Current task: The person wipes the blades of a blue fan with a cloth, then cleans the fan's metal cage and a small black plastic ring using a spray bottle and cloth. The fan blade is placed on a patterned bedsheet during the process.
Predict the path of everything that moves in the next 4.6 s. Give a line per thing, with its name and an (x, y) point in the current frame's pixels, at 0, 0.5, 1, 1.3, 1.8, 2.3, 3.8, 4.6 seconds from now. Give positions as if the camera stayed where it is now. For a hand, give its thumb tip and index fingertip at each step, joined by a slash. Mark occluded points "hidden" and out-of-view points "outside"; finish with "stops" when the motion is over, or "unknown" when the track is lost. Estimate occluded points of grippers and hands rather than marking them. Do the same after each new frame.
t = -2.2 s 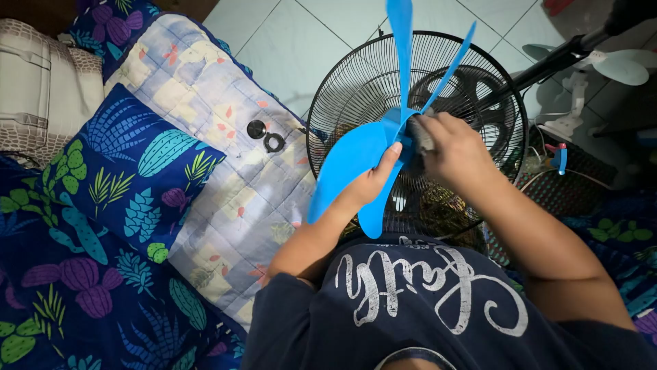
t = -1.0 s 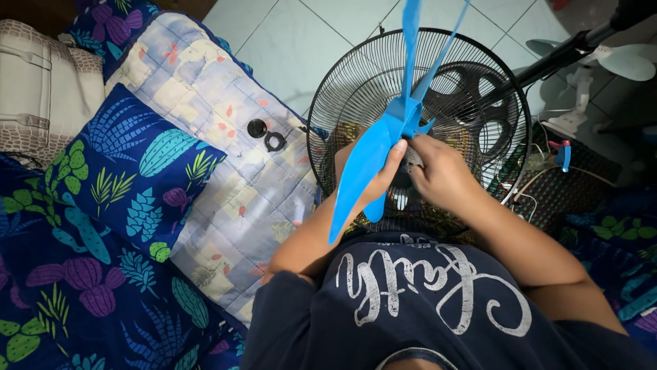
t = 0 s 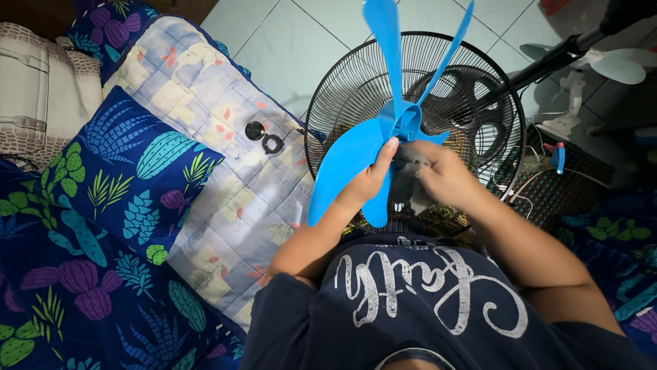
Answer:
blue plastic fan blade: (401, 120) (400, 118) (396, 114) (395, 114) (383, 92) (379, 99) (377, 88) (428, 118)
gray cleaning cloth: (413, 175) (405, 158) (406, 154) (407, 149) (425, 149) (430, 166) (391, 176) (375, 146)
left hand: (395, 144)/(394, 141) (398, 138)/(396, 139) (393, 129)/(388, 135) (393, 132)/(391, 135) (374, 115)/(378, 116) (358, 108)/(363, 110) (353, 101)/(368, 92) (409, 157)/(410, 127)
right hand: (413, 169)/(399, 155) (413, 167)/(403, 146) (415, 159)/(401, 139) (415, 157)/(403, 136) (435, 126)/(418, 126) (437, 150)/(426, 149) (418, 192)/(396, 179) (400, 170)/(371, 148)

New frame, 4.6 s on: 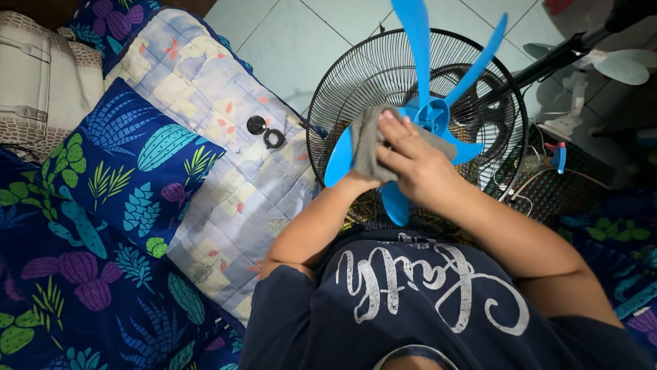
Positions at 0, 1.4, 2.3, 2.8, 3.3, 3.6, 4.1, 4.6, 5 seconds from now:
blue plastic fan blade: (429, 116) (406, 141) (422, 156) (419, 156) (409, 153) (424, 164) (439, 152) (439, 143) (392, 129)
gray cleaning cloth: (376, 142) (436, 80) (518, 37) (399, 130) (482, 83) (393, 113) (402, 105) (341, 96) (560, 57)
left hand: (410, 155)/(411, 125) (389, 155)/(392, 141) (405, 168)/(412, 159) (408, 167)/(408, 153) (404, 164)/(410, 146) (416, 161)/(415, 147) (417, 163)/(422, 139) (419, 165)/(422, 155) (373, 143)/(373, 135)
right hand: (400, 167)/(372, 144) (434, 116)/(425, 87) (534, 17)/(535, 9) (414, 138)/(402, 128) (497, 58)/(505, 51) (406, 132)/(394, 118) (373, 160)/(360, 143) (366, 109)/(353, 95) (596, 60)/(604, 24)

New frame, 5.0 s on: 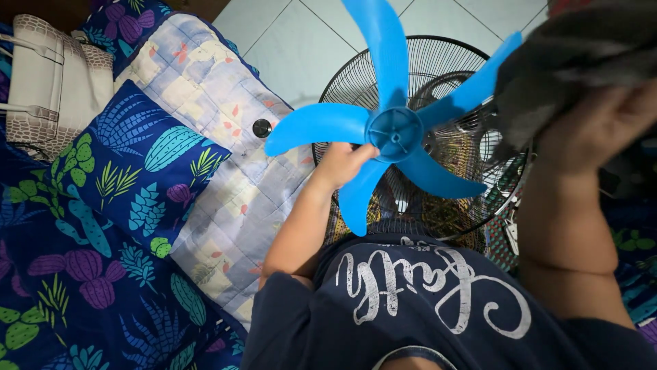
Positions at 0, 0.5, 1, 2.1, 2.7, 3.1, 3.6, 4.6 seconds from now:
blue plastic fan blade: (395, 136) (396, 138) (401, 143) (458, 111) (411, 123) (412, 130) (407, 121) (339, 149)
gray cleaning cloth: (565, 67) (422, 115) (487, 73) (491, 162) (435, 177) (429, 113) (414, 140) (422, 159)
left hand: (376, 149)/(376, 142) (373, 149)/(372, 146) (372, 155)/(371, 154) (385, 141)/(399, 125) (391, 140)/(395, 134) (392, 152)/(394, 156) (380, 156)/(382, 152) (340, 166)/(342, 154)
right hand: (601, 71)/(609, 35) (443, 131)/(428, 121) (497, 83)/(500, 67) (488, 203)/(491, 195) (430, 215)/(410, 202) (425, 147)/(426, 119) (418, 170)/(411, 154) (410, 139)/(406, 131)

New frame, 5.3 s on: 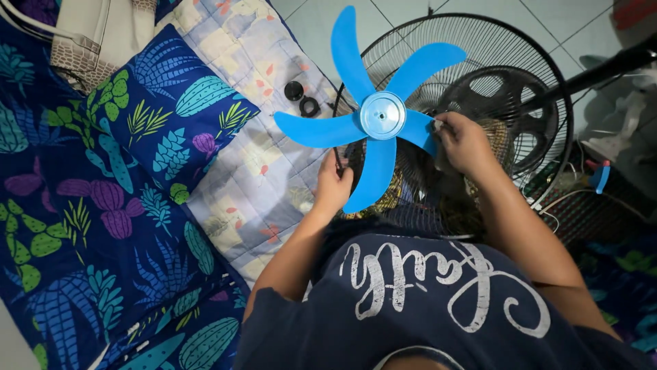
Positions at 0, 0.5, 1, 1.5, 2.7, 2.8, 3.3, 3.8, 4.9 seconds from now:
blue plastic fan blade: (382, 115) (370, 124) (242, 155) (189, 188) (213, 212) stops
gray cleaning cloth: (446, 159) (444, 162) (374, 167) (343, 189) (356, 195) (355, 195) (360, 197) (358, 196) (364, 197)
blue cactus-print pillow: (172, 111) (172, 111) (172, 111) (172, 111) (172, 111) (172, 111) (180, 116) (157, 121) hidden
black wire fan cage: (452, 128) (450, 131) (437, 133) (415, 141) (424, 139) (425, 139) (431, 136) (431, 132) (437, 128)
left hand: (348, 168)/(339, 144) (345, 175)/(325, 152) (297, 184)/(294, 164) (256, 201)/(250, 185) (232, 183)/(233, 184) (215, 175)/(218, 177) (196, 166)/(213, 156) (200, 163)/(192, 162) unknown
right hand: (440, 130)/(438, 121) (437, 133)/(433, 126) (352, 135)/(347, 123) (325, 172)/(313, 157) (330, 171)/(323, 159) (331, 171)/(324, 160) (333, 172)/(325, 163) stops

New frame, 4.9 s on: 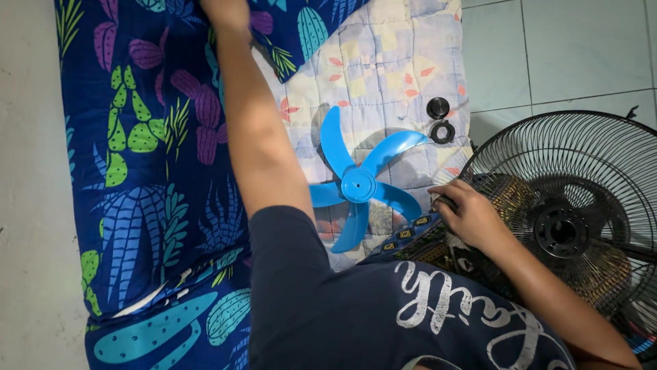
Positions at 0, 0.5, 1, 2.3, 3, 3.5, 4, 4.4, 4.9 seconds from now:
blue plastic fan blade: (357, 186) (353, 181) (350, 142) (340, 135) stops
gray cleaning cloth: (457, 244) (450, 243) (448, 240) (473, 204) (477, 206) (479, 205) (526, 210) (519, 186) (515, 191)
round black fan cap: (438, 108) (438, 108) (438, 108) (438, 108) (417, 90) (473, 104) (525, 181) (511, 183) (508, 192)
black wire fan cage: (563, 226) (551, 227) (551, 226) (529, 213) (538, 218) stops
right hand: (436, 206)/(431, 192) (432, 201)/(428, 187) (433, 201)/(429, 186) (501, 182)/(497, 179) (497, 180)/(489, 182) (498, 183)/(496, 180) (546, 193)/(551, 182) (516, 196)/(524, 187) (510, 199)/(516, 189)

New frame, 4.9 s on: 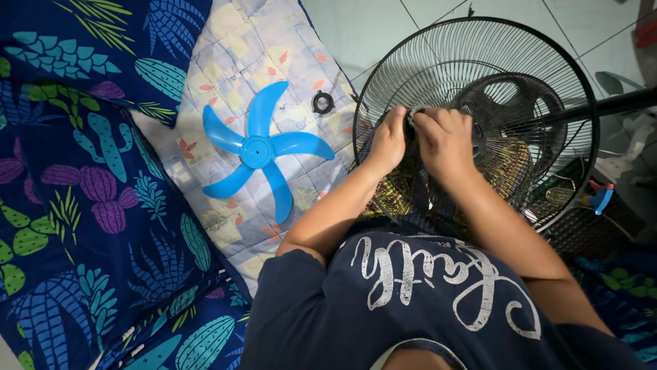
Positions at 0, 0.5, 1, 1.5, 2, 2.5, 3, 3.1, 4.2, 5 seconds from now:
gray cleaning cloth: (419, 120) (434, 141) (434, 141) (459, 128) (500, 107) (473, 112) (495, 108) (508, 121) (541, 159) (548, 180)
round black fan cap: (410, 125) (410, 125) (420, 131) (431, 162) (429, 164) (427, 166) (427, 166) (427, 166) hidden hidden
left hand: (399, 111)/(404, 109) (392, 114)/(412, 117) (419, 127)/(417, 129) (434, 179)/(426, 148) (510, 161)/(489, 119) (457, 92)/(471, 84) (462, 107)/(475, 71) (462, 119)/(468, 61) (533, 140)/(544, 134) (532, 177)/(539, 160)
right hand: (419, 129)/(417, 118) (432, 119)/(429, 114) (444, 113)/(440, 103) (499, 113)/(491, 110) (522, 115)/(517, 114) (502, 131)/(512, 101) (548, 122)/(555, 122) (575, 117)/(591, 119) (562, 130)/(581, 109) (560, 197)/(576, 192)

